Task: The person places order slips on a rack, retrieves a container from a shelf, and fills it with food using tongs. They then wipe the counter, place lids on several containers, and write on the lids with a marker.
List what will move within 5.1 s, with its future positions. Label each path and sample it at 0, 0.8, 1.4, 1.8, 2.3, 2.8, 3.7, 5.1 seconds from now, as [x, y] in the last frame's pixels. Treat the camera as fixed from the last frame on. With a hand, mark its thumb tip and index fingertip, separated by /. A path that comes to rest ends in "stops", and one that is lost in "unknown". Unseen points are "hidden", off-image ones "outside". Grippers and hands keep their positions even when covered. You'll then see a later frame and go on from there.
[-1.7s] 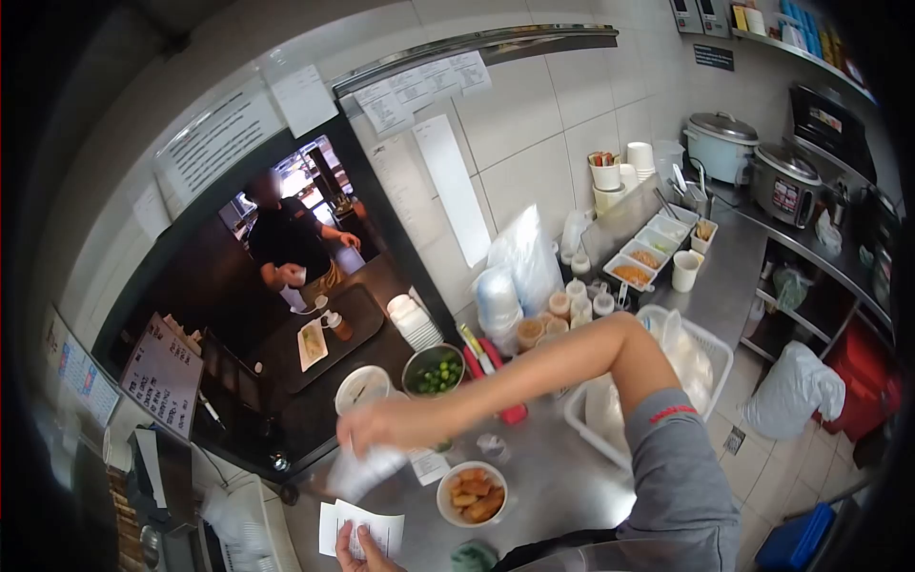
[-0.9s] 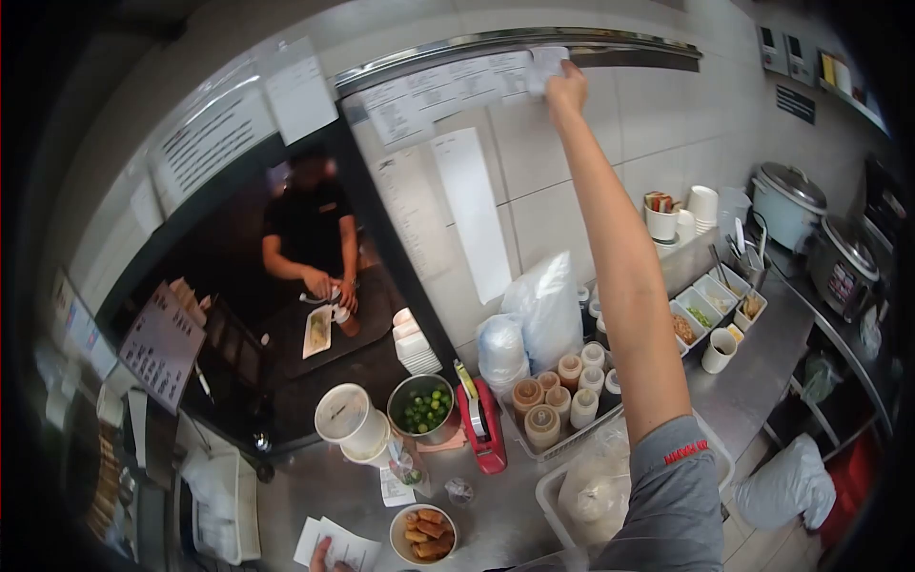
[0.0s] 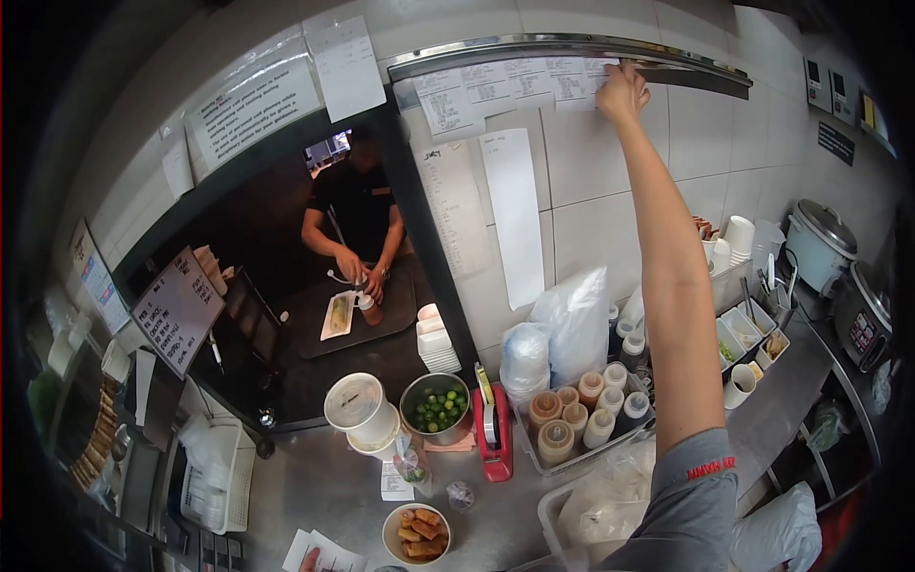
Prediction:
white printed order slip: [337, 556] outside hidden outside hidden hidden hidden hidden
left hand: outside/[316, 553] outside unknown
right hand: [606, 88]/[607, 64] outside/[237, 554] unknown

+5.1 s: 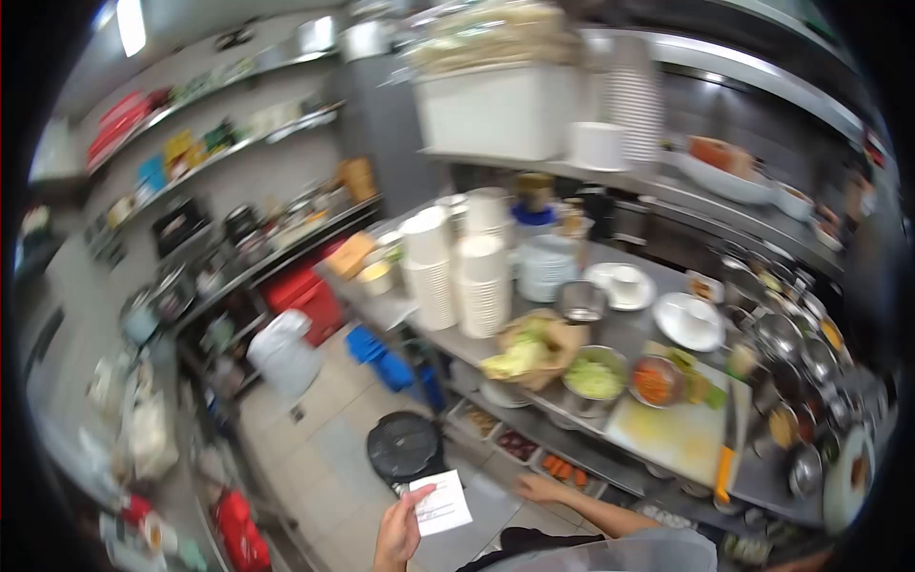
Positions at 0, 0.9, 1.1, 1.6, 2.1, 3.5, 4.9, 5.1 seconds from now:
white printed order slip: [439, 502] hidden hidden [223, 320] [257, 272] [276, 152] [284, 140] [283, 134]
left hand: [406, 495]/[431, 489] [287, 530]/[296, 545] [264, 487]/[277, 502] [206, 319]/[223, 317] [255, 274]/[258, 269] [279, 149]/[276, 149] [283, 143]/[284, 139] [282, 135]/[282, 133]
right hand: [513, 494]/[514, 483] [318, 404]/[317, 406] [286, 395]/[287, 399] [372, 448]/[378, 453] [344, 372]/[348, 377] [290, 147]/[289, 148] [302, 128]/[298, 130] [300, 128]/[298, 130]

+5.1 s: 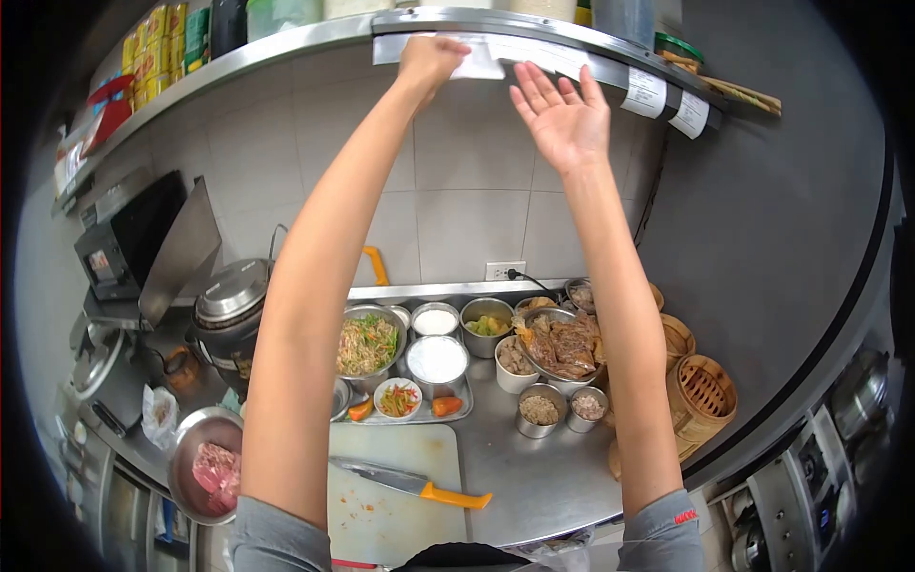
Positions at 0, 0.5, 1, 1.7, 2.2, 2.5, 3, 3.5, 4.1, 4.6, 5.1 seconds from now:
left hand: [459, 60]/[464, 53] [363, 122]/[329, 53] unknown
right hand: [585, 67]/[561, 75] [393, 101]/[413, 71] unknown

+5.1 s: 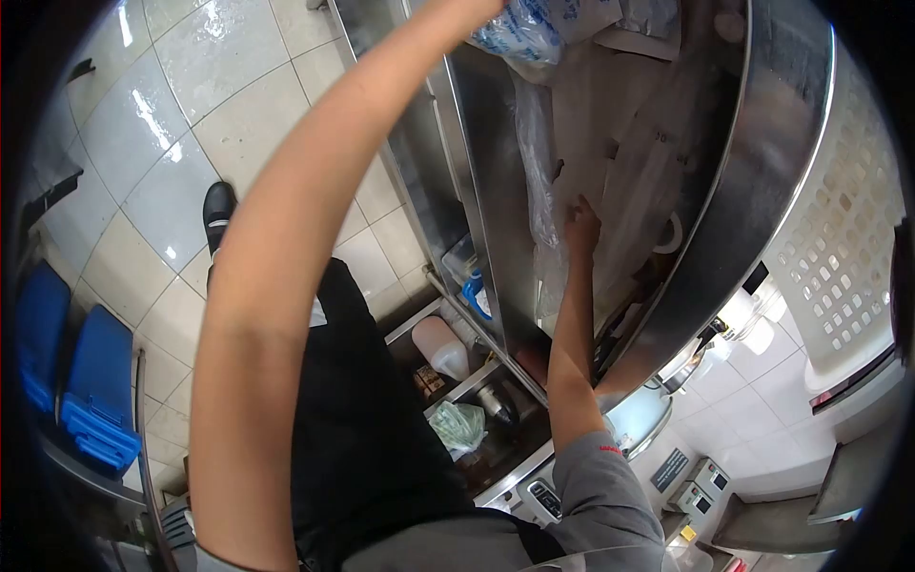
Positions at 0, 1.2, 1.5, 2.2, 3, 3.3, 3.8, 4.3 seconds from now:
plastic packet with blue print: [536, 29] outside stops
white foil-lined takeout box: [589, 172] [600, 180] [559, 190] outside hidden hidden hidden hidden
left hand: outside [526, 315]/[545, 285] [532, 266]/[536, 247] outside unknown
right hand: [558, 212]/[580, 191] [616, 167]/[613, 170] [567, 241]/[567, 229] unknown

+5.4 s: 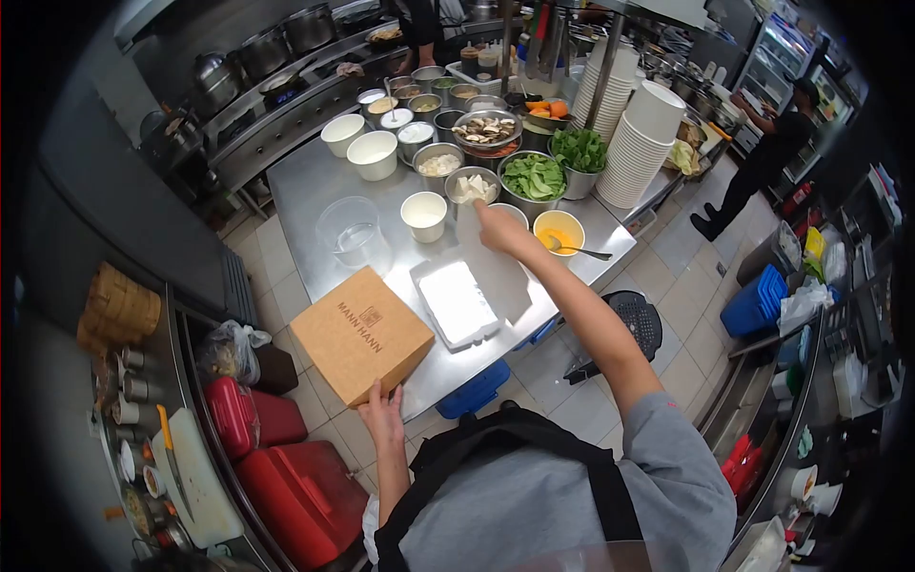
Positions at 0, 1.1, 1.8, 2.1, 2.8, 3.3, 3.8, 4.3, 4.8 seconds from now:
brown cardboard box: [362, 336] hidden hidden hidden hidden [514, 381] stops
green cloth: [805, 444] [805, 444] [811, 441] [811, 437] [811, 442] [811, 449] [791, 478] [786, 487] [779, 490]
left hand: [375, 382]/[367, 378] [649, 367]/[652, 339] [787, 399]/[791, 399] [826, 405]/[828, 408] [853, 375]/[852, 371] [852, 376]/[850, 369] [849, 368]/[847, 369] [850, 372]/[849, 368] [859, 379]/[854, 373]
right hand: [489, 229]/[480, 210] [619, 511]/[616, 512] [805, 438]/[813, 429] [806, 448]/[810, 448] [797, 453]/[804, 452] [806, 465]/[808, 473] [792, 471]/[796, 468] [792, 478]/[796, 477] [791, 477]/[793, 477]

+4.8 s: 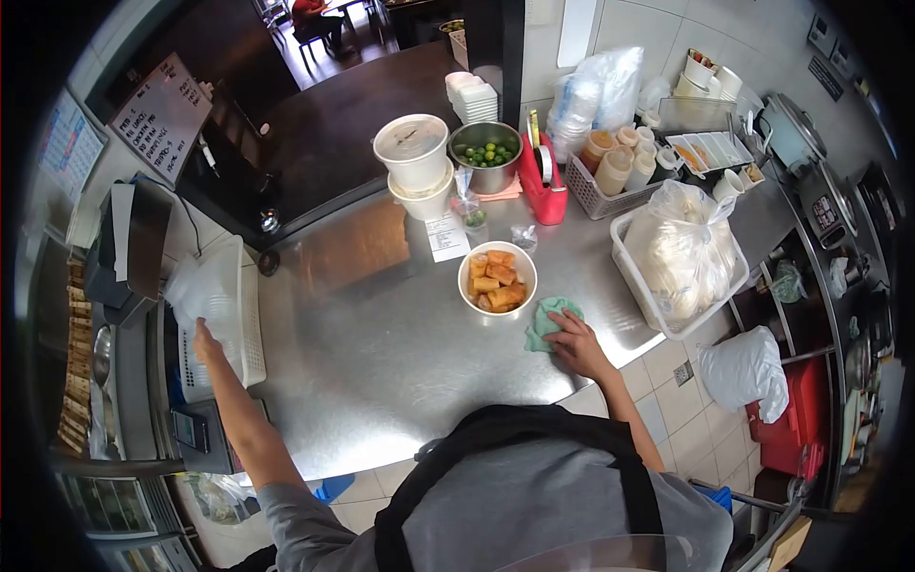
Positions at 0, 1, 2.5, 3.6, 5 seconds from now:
white paper bowl of fried food: [497, 280] [495, 285] [517, 288] [474, 302] [454, 317]
clear round plastic lid: hidden [497, 279] [517, 286] [474, 299] [453, 314]
yellow and black marker: [533, 130] [533, 130] [533, 130] [533, 130] [503, 248]
left hand: [200, 315]/[203, 330] [458, 265]/[462, 265] [560, 190]/[557, 195] [431, 305]/[414, 302] [508, 294]/[502, 283]
right hand: [557, 349]/[548, 342] [521, 262]/[517, 250] [619, 296]/[636, 285] [506, 289]/[502, 285] [508, 225]/[505, 223]

